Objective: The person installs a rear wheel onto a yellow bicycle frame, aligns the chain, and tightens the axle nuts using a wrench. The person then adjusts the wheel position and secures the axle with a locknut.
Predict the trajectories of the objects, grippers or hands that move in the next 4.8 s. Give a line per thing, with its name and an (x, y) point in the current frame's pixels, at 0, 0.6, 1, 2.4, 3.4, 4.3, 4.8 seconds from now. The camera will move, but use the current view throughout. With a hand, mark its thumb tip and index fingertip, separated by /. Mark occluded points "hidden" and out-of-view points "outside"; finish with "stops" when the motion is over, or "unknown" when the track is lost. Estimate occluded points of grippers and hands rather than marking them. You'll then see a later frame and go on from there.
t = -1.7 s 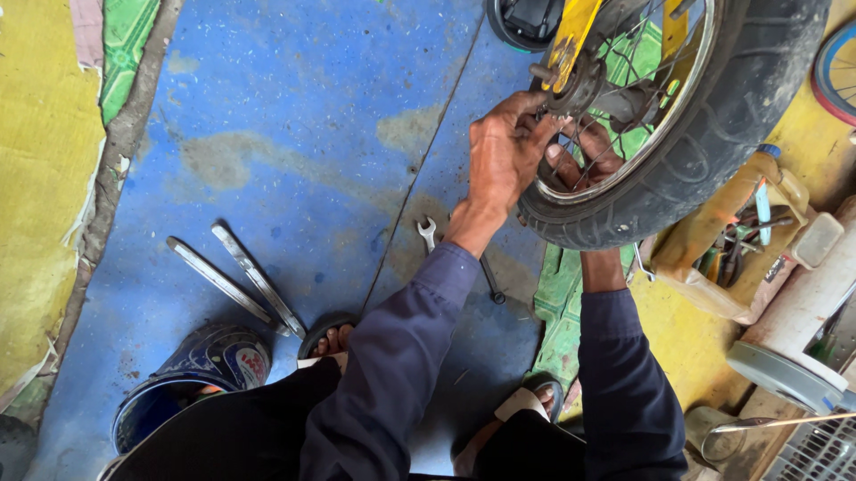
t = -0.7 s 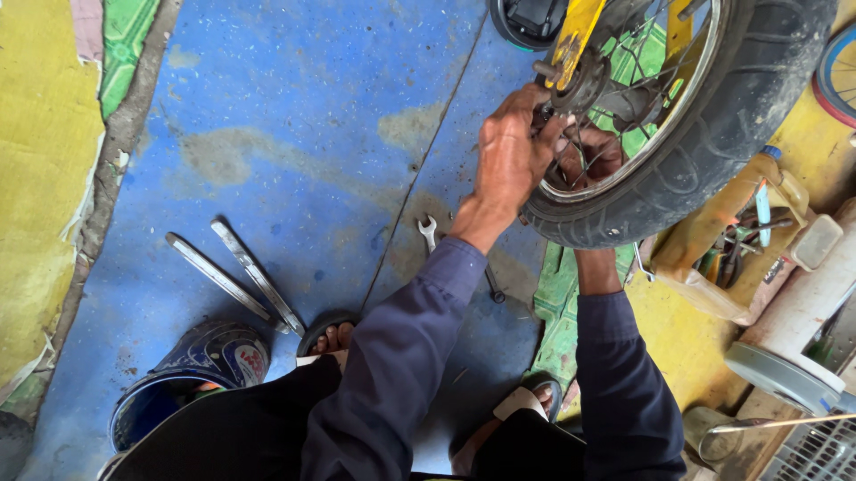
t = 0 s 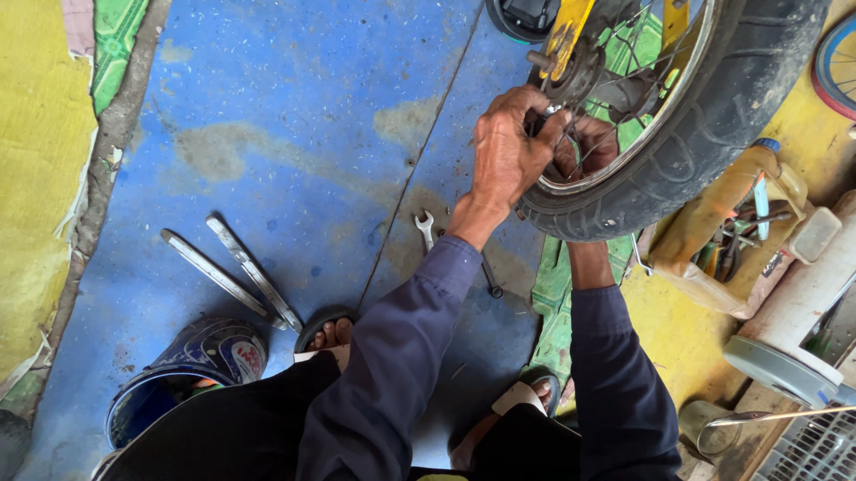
left hand: (563, 118)/(541, 115) (557, 140)/(556, 121) (548, 128)/(541, 91) (558, 127)/(548, 86) (540, 111)/(547, 87) (544, 106)/(549, 83) (546, 103)/(545, 83)
right hand: (560, 140)/(571, 119) (561, 144)/(574, 114) (567, 134)/(567, 120) (553, 147)/(559, 113) (555, 147)/(555, 125) (550, 144)/(572, 100) (551, 143)/(573, 99)

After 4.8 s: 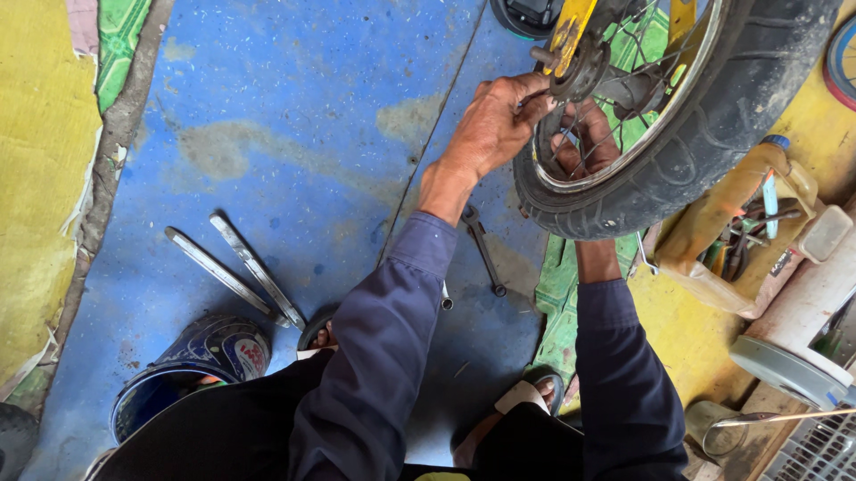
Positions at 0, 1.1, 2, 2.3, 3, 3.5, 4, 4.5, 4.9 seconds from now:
left hand: (550, 100)/(549, 79) (550, 103)/(554, 89) (570, 110)/(555, 83) (556, 103)/(547, 84) (551, 93)/(546, 94) (542, 84)/(544, 69) (565, 107)/(563, 74) (565, 110)/(563, 68) (560, 106)/(554, 80)
right hand: (556, 140)/(578, 95) (559, 137)/(581, 92) (554, 140)/(574, 111) (555, 139)/(575, 114) (555, 142)/(574, 100) (557, 138)/(575, 98) (558, 139)/(571, 102) (562, 141)/(581, 94) (561, 144)/(576, 101)

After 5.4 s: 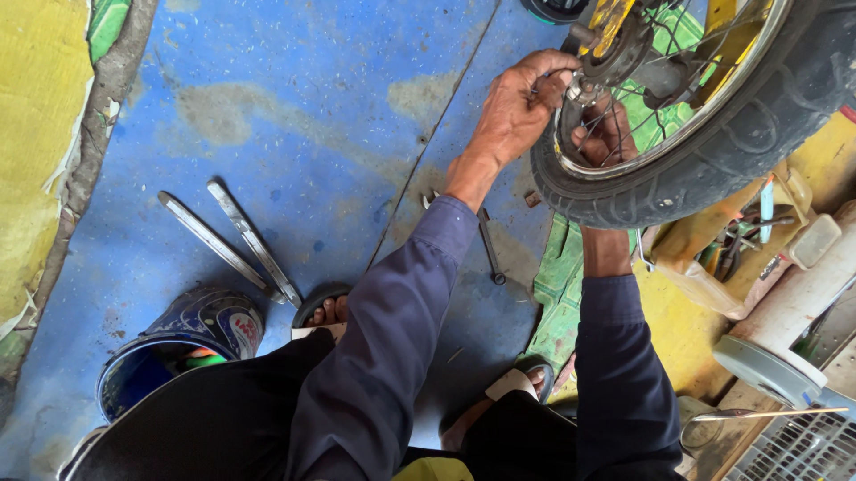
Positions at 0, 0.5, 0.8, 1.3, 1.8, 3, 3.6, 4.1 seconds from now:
left hand: (561, 77)/(574, 64) (573, 80)/(571, 71) (582, 81)/(569, 80) (580, 77)/(567, 77) (576, 63)/(564, 65) (574, 69)/(581, 51) (568, 71)/(572, 58) (553, 70)/(562, 53)
right hand: (575, 137)/(595, 100) (576, 131)/(595, 99) (578, 125)/(595, 96) (579, 129)/(596, 94) (577, 129)/(592, 92) (577, 127)/(595, 88) (574, 127)/(595, 91) (566, 122)/(580, 93)

